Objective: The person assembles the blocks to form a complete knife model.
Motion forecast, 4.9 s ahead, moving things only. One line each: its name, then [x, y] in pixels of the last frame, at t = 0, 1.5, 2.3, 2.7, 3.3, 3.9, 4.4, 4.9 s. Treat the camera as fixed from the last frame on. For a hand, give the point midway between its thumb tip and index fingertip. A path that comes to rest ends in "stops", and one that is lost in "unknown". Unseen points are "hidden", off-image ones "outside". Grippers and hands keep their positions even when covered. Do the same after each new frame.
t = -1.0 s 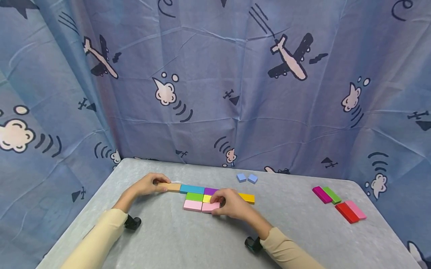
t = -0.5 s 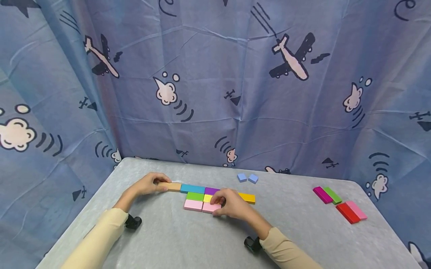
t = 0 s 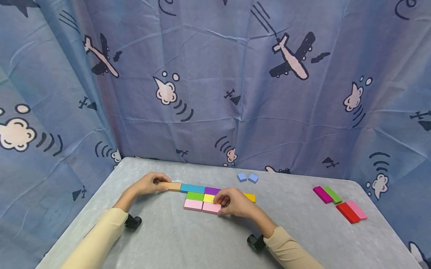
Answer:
right hand: [223, 208] [283, 203] [329, 196] [329, 196] [331, 194] [330, 194] [328, 194] [326, 195]

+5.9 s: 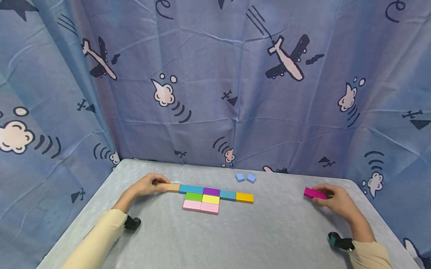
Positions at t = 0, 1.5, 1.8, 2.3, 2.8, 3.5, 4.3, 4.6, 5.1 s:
magenta block: [315, 194] [254, 206] [232, 211] [206, 212] [193, 213] stops
right hand: [318, 195] [258, 206] [236, 211] [212, 212] [199, 213] [195, 213] [195, 214] [195, 213] [215, 208]

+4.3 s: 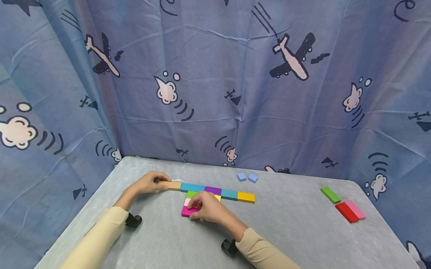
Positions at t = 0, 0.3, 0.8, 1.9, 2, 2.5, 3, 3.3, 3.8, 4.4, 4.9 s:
red block: [347, 212] [347, 212] [347, 212] [347, 212] [347, 212] [347, 212] [347, 212] [348, 212] [347, 212] [343, 211] [316, 206]
right hand: [196, 212] [196, 212] [217, 207] [308, 206] [317, 205] [352, 207] [355, 213] [355, 214] [354, 213] [348, 210] [322, 206]

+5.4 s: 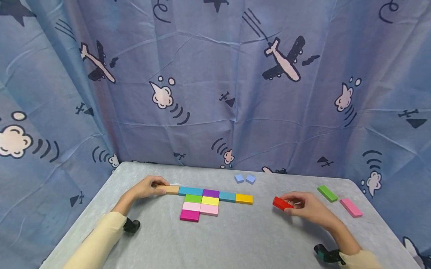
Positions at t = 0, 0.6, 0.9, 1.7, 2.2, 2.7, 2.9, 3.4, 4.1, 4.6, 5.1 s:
red block: [284, 205] [254, 209] [240, 213] [212, 216] [208, 218] stops
left hand: [176, 189] [175, 188] [175, 188] [175, 188] [175, 188] [175, 188] [175, 188] [175, 188] [179, 184] [195, 198] [202, 210]
right hand: [289, 203] [260, 208] [246, 212] [219, 217] [215, 218] [215, 219] [214, 219] [215, 218] [263, 207] [303, 205] [325, 202]

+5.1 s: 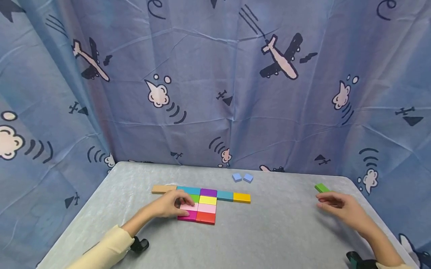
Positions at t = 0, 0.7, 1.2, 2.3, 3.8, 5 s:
green block: [323, 189] [323, 191] [324, 191] [322, 191] [286, 206] [240, 201]
right hand: [323, 200] [330, 189] [327, 190] [327, 191] [291, 205] [245, 203]

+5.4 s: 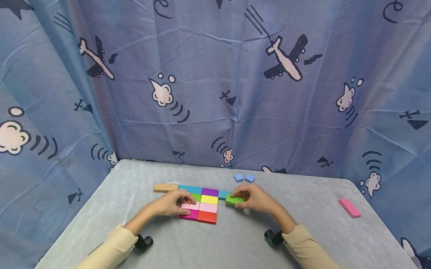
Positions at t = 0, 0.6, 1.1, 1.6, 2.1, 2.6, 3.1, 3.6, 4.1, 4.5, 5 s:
right hand: [240, 202] [234, 203] [232, 203] [236, 202] [240, 202] [240, 202] [267, 199] [314, 200] [352, 201] [360, 203] [353, 205]

